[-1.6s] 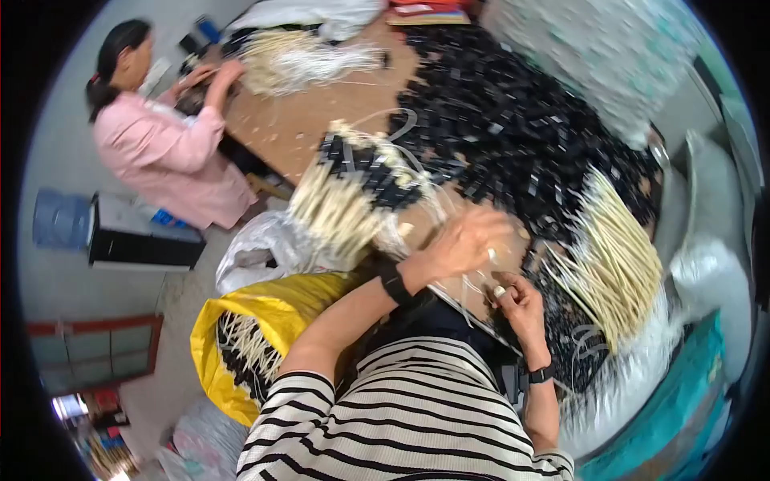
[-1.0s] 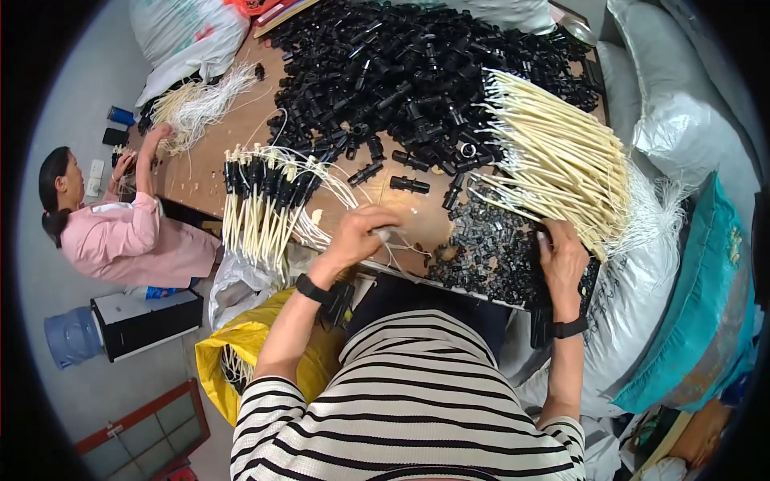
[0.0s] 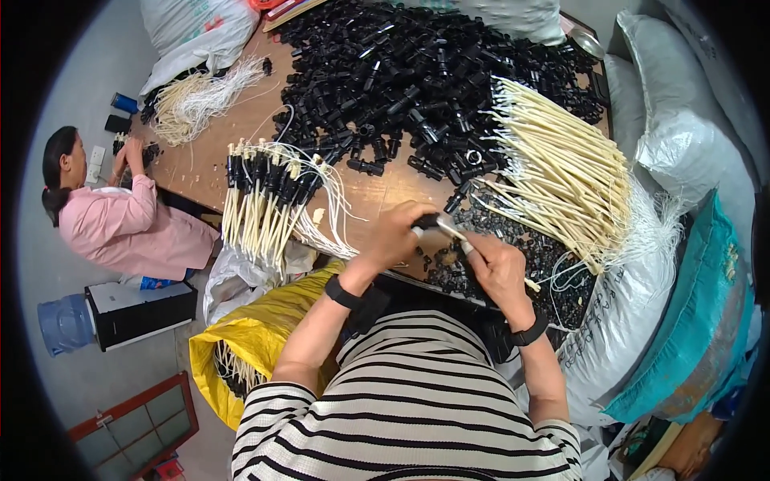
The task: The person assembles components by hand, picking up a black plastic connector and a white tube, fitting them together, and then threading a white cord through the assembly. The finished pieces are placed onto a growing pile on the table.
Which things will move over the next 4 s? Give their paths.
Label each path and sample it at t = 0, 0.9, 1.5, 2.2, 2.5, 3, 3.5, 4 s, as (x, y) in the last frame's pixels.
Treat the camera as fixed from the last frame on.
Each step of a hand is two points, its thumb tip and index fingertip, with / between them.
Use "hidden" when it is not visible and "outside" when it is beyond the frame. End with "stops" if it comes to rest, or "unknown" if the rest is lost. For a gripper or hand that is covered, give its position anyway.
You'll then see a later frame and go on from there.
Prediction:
black plastic connector: (425, 221) (405, 207) (433, 232) (434, 247) (454, 253) (461, 260) (455, 251) (448, 241)
cream tube with white cord: (484, 253) (385, 219) (413, 236) (400, 250) (409, 257) (431, 269) (420, 254) (408, 246)
left hand: (416, 229)/(433, 213) (405, 218)/(409, 203) (422, 239)/(435, 224) (435, 252)/(452, 233) (446, 255)/(458, 249) (396, 220)/(405, 207) (457, 250)/(476, 241) (446, 238)/(453, 233)
right hand: (471, 246)/(469, 235) (550, 231)/(538, 242) (468, 248)/(466, 239) (460, 258)/(454, 244) (459, 265)/(454, 254) (474, 251)/(470, 251) (465, 244)/(459, 237) (463, 242)/(464, 239)

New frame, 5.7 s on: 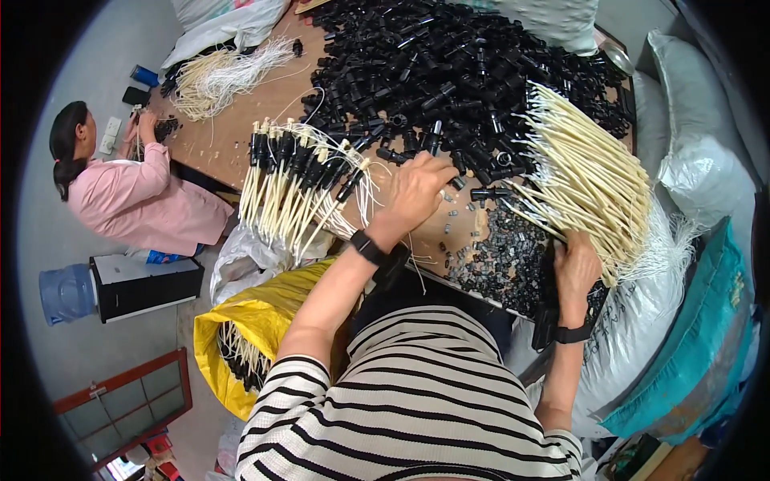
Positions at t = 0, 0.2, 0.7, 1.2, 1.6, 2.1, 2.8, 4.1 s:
black plastic connector: (451, 179) (451, 186) (468, 227) (461, 226) (478, 248) (440, 214) (450, 229) (475, 250)
cream tube with white cord: (556, 233) (557, 240) (517, 250) (505, 258) (510, 269) (425, 222) (429, 233) (443, 248)
left hand: (440, 185)/(453, 172) (443, 184)/(454, 173) (458, 231)/(472, 220) (451, 227)/(469, 214) (465, 238)/(481, 232) (441, 219)/(447, 210) (437, 237)/(458, 224) (441, 194)/(459, 178)
right hand: (542, 244)/(546, 238) (565, 250)/(569, 246) (503, 243)/(498, 225) (497, 248)/(495, 238) (480, 251)/(483, 242) (557, 255)/(558, 262) (480, 245)/(479, 233) (491, 247)/(487, 240)

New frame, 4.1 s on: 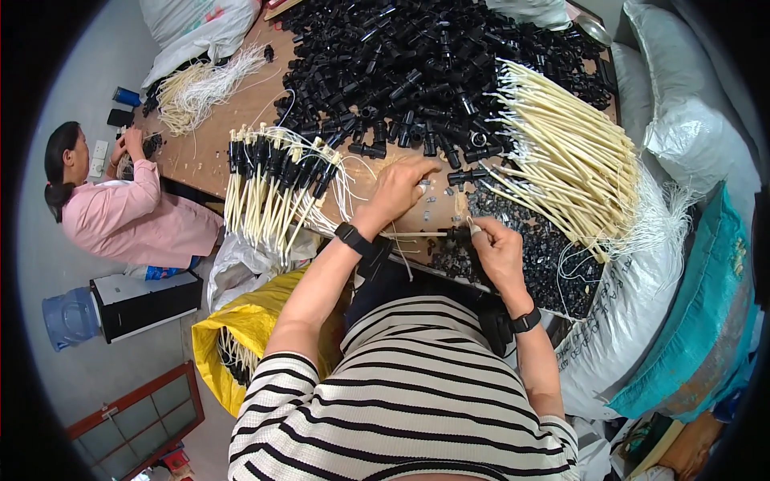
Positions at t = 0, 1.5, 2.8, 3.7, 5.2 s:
black plastic connector: (458, 233) (449, 228) (454, 234) (330, 177) (422, 208)
cream tube with white cord: (427, 234) (417, 230) (417, 238) (315, 201) (384, 219)
left hand: (420, 180)/(437, 163) (443, 220)/(445, 216) (447, 238)/(457, 224) (386, 164)/(388, 139) (400, 217)/(422, 191)
right hand: (475, 229)/(471, 223) (464, 240)/(462, 228) (468, 236)/(470, 224) (546, 221)/(551, 212) (443, 210)/(440, 208)

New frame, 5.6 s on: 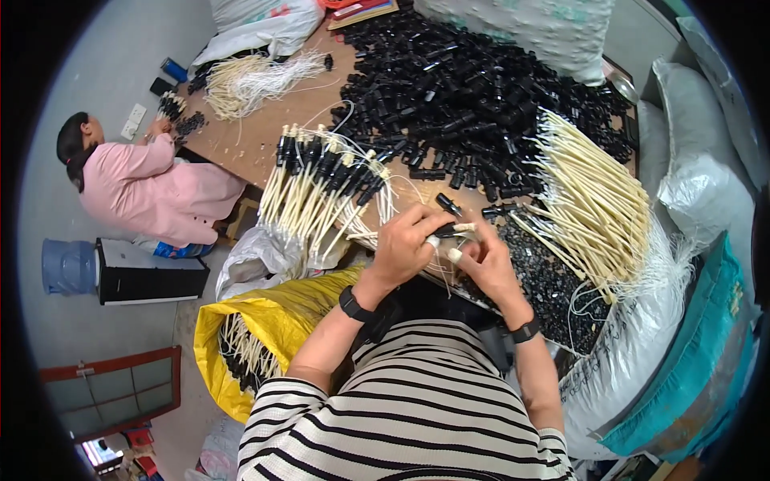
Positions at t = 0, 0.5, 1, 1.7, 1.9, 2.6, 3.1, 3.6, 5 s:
black plastic connector: (443, 230) (407, 211) (370, 193) stops
cream tube with white cord: (408, 233) (357, 212) stops
black plastic connector: (449, 206) (449, 206) (447, 210) (505, 257) (433, 217) (463, 246) (461, 256) (477, 268) (475, 252)
cream tube with white cord: hidden hidden (522, 242) (462, 247) (415, 228) (445, 248) (432, 253) (451, 268) (441, 245)
left hand: (427, 234)/(446, 215) (409, 207)/(419, 186) (449, 220)/(455, 203) (480, 259)/(496, 250) (445, 232)/(445, 223) (450, 251)/(466, 240) (458, 259)/(473, 249) (461, 227)/(474, 212) (474, 246)/(481, 241)
right hand: (455, 249)/(459, 229) (494, 262)/(498, 247) (533, 261)/(534, 245) (511, 260)/(518, 248) (550, 272)/(555, 274) (487, 260)/(486, 250) (481, 269)/(477, 255) (492, 265)/(490, 259) (486, 266)/(488, 255)

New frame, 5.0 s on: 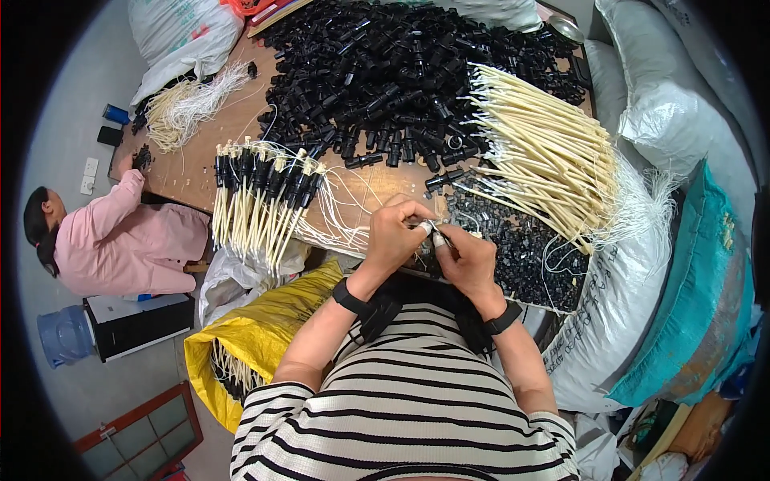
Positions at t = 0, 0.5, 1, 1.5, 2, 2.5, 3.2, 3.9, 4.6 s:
black plastic connector: (426, 228) (435, 221) (428, 227) (427, 223) (250, 182) hidden hidden hidden hidden
cream tube with white cord: (390, 228) (402, 211) (411, 236) (382, 237) (250, 210) hidden hidden hidden hidden
black plastic connector: hidden hidden hidden hidden hidden hidden (396, 197) (442, 228) (421, 217)
cream tube with white cord: hidden hidden hidden hidden hidden hidden (489, 219) (480, 247) (403, 227)
left hand: (425, 222)/(431, 216) (434, 220)/(445, 203) (423, 241)/(436, 222) (410, 241)/(419, 218) (278, 175)/(265, 156) (386, 170)/(385, 161) (395, 204)/(411, 183) (424, 225)/(442, 212) (422, 223)/(423, 204)
right hand: (441, 240)/(441, 229) (451, 230)/(454, 226) (453, 243)/(435, 222) (433, 230)/(433, 216) (430, 226)/(427, 203) (537, 225)/(542, 221) (490, 223)/(477, 202) (456, 238)/(455, 215) (491, 218)/(495, 214)

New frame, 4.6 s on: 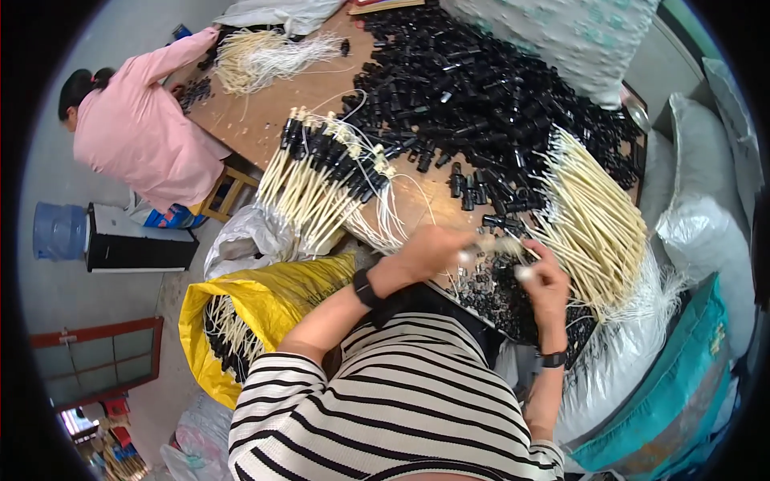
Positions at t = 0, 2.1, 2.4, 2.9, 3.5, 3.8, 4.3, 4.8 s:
black plastic connector: (468, 248) (470, 274) (467, 276) (472, 264) (477, 250) (461, 252) (473, 261) (472, 260)
cream tube with white cord: (450, 251) (443, 274) (442, 276) (439, 269) (436, 261) (434, 254) (444, 262) (444, 261)
left hand: (467, 253)/(474, 237) (416, 227)/(428, 210) (444, 237)/(457, 224) (474, 267)/(490, 270) (471, 255)/(481, 244) (461, 252)/(464, 246) (465, 258)/(474, 250) (463, 254)/(472, 244)
right hand: (531, 269)/(534, 266) (483, 272)/(481, 264) (482, 272)/(478, 271) (483, 262)/(479, 259) (489, 259)/(490, 252) (476, 261)/(476, 253) (483, 266)/(483, 259) (477, 265)/(476, 259)

